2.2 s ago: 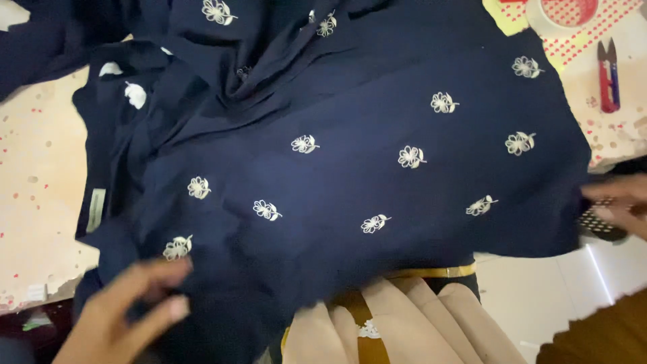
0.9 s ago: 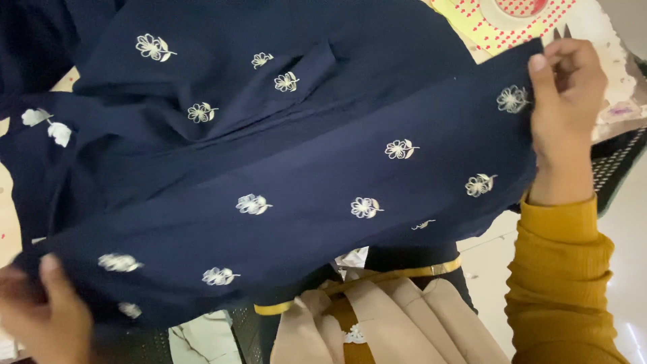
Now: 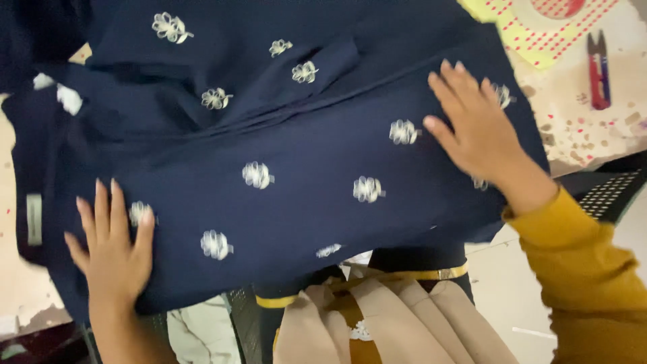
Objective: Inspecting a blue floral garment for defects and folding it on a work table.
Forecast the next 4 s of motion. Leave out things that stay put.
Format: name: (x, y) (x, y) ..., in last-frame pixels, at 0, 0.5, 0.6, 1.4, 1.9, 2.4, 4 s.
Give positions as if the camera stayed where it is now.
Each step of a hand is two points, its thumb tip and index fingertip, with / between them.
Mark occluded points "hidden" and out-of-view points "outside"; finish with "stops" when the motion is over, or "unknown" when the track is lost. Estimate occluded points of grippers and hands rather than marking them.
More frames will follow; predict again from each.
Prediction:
navy shirt with white embroidered flowers: (288, 142) (284, 112) (275, 116) (255, 148) (265, 151) (264, 153) (274, 146)
left hand: (151, 214)/(115, 182) (196, 130)/(157, 105) (286, 178)/(265, 139) (63, 258)/(34, 237) (78, 254)/(61, 248) (118, 291)/(77, 236) (85, 250)/(73, 245)

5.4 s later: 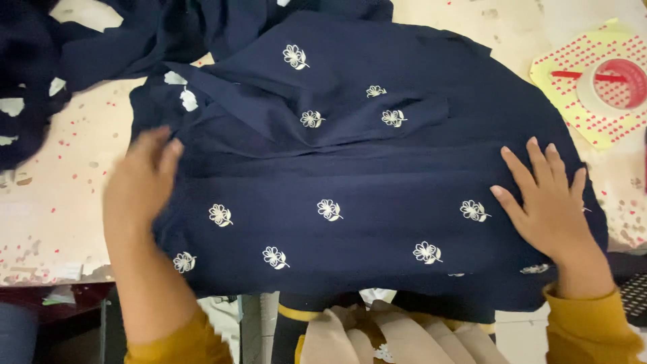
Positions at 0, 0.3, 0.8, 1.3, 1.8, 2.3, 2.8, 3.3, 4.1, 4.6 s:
navy shirt with white embroidered flowers: (359, 167) (356, 169) (341, 150) (377, 197) (365, 192) (356, 178) (359, 168) stops
left hand: (177, 145)/(169, 132) (148, 95)/(120, 92) (126, 104)/(111, 92) (168, 237)/(170, 223) (257, 174)/(231, 144) (147, 97)/(133, 82) (236, 128)/(224, 109) (280, 213)/(275, 198) (237, 231)/(213, 211) (243, 231)/(215, 211)
right hand: (496, 189)/(504, 149) (440, 147)/(434, 132) outside (585, 189)/(552, 179) (503, 77)/(515, 66) unknown

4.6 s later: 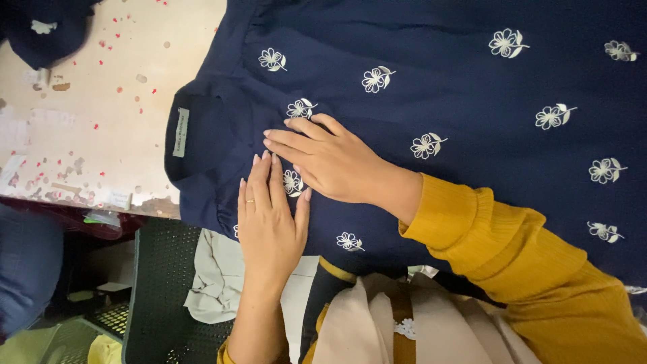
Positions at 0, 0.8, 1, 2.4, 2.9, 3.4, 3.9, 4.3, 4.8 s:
navy shirt with white embroidered flowers: (435, 126) (435, 126) (435, 126) (426, 138) (430, 152) (444, 141) (427, 157) (424, 148) (414, 149)
left hand: (308, 189)/(277, 161) (297, 167)/(272, 135) (294, 158)/(274, 135) (247, 151)/(259, 131) (242, 113)/(247, 118) (245, 114)/(236, 135) (300, 108)/(271, 64) (318, 54)/(284, 18) (319, 57)/(283, 15)
right hand: (296, 162)/(271, 144) (376, 182)/(348, 158) (524, 211)/(485, 178) outside unknown

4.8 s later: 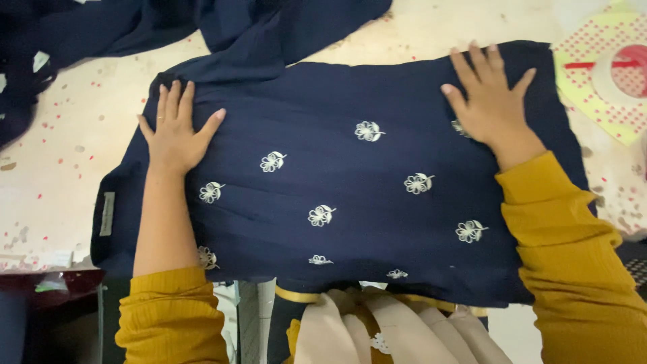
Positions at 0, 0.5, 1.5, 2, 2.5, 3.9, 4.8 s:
navy shirt with white embroidered flowers: (339, 172) (346, 181) (332, 174) (329, 175) (329, 178) (353, 198) (357, 186)
left hand: (221, 111)/(191, 83) (307, 113)/(293, 98) (305, 114)/(289, 91) (321, 155)/(283, 107) (322, 155)/(284, 108) (366, 158)/(358, 109) (221, 186)/(215, 178)
right hand: (446, 86)/(454, 51) (392, 82)/(391, 56) (286, 98)/(273, 54) (287, 105)/(273, 53) (289, 104)/(275, 53) (391, 111)/(396, 103) (425, 71)/(420, 66)

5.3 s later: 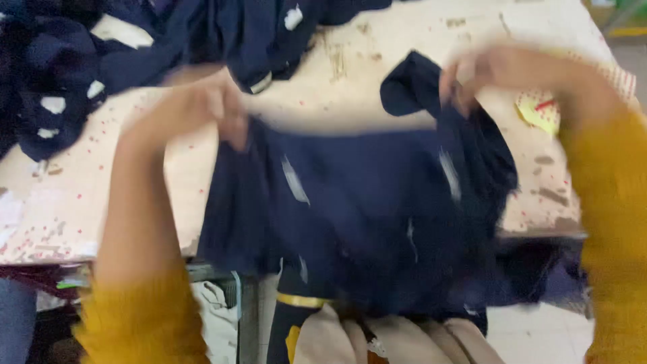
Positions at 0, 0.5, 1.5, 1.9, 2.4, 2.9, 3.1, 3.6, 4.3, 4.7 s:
navy shirt with white embroidered flowers: (359, 207) (355, 186) (349, 153) (347, 157) (352, 156) (327, 143) (320, 138) (289, 122) (293, 127) (310, 131)
left hand: (223, 104)/(232, 115) (149, 68)/(141, 78) (357, 224)/(355, 184) (349, 218)/(350, 185) (226, 191)/(212, 166) (215, 157)/(200, 145) (290, 201)/(290, 169) (305, 208)/(300, 175) (248, 183)/(234, 154) (251, 187)/(230, 152)
right hand: (461, 102)/(448, 102) (571, 64)/(576, 62) (428, 191)/(433, 159) (485, 180)/(491, 148) (481, 176)/(491, 149) (449, 186)/(449, 154) (412, 192)/(413, 162) (400, 200)/(397, 169) (518, 191)/(518, 187) (565, 227)/(556, 211)

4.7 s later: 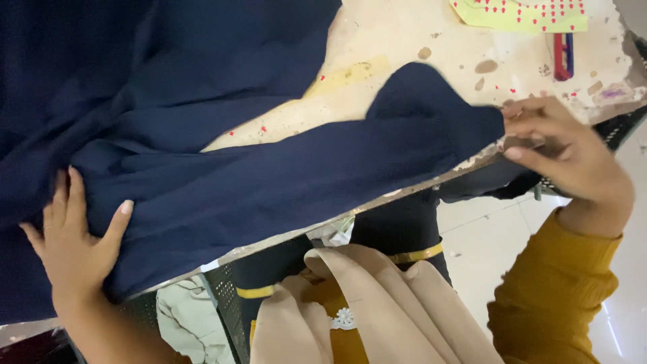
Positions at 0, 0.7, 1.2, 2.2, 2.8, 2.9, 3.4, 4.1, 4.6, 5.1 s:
navy shirt with white embroidered flowers: (162, 116) (166, 123) (171, 130) (174, 133) (185, 134) (187, 134) stops
right hand: (514, 147)/(504, 130) (430, 112)/(440, 82) (426, 124)/(440, 88) (473, 115)/(486, 110) (493, 105)/(467, 116) (462, 131)/(469, 111) (470, 116)/(463, 113) (459, 116)/(460, 111) (473, 124)/(498, 129) (468, 147)/(488, 141)

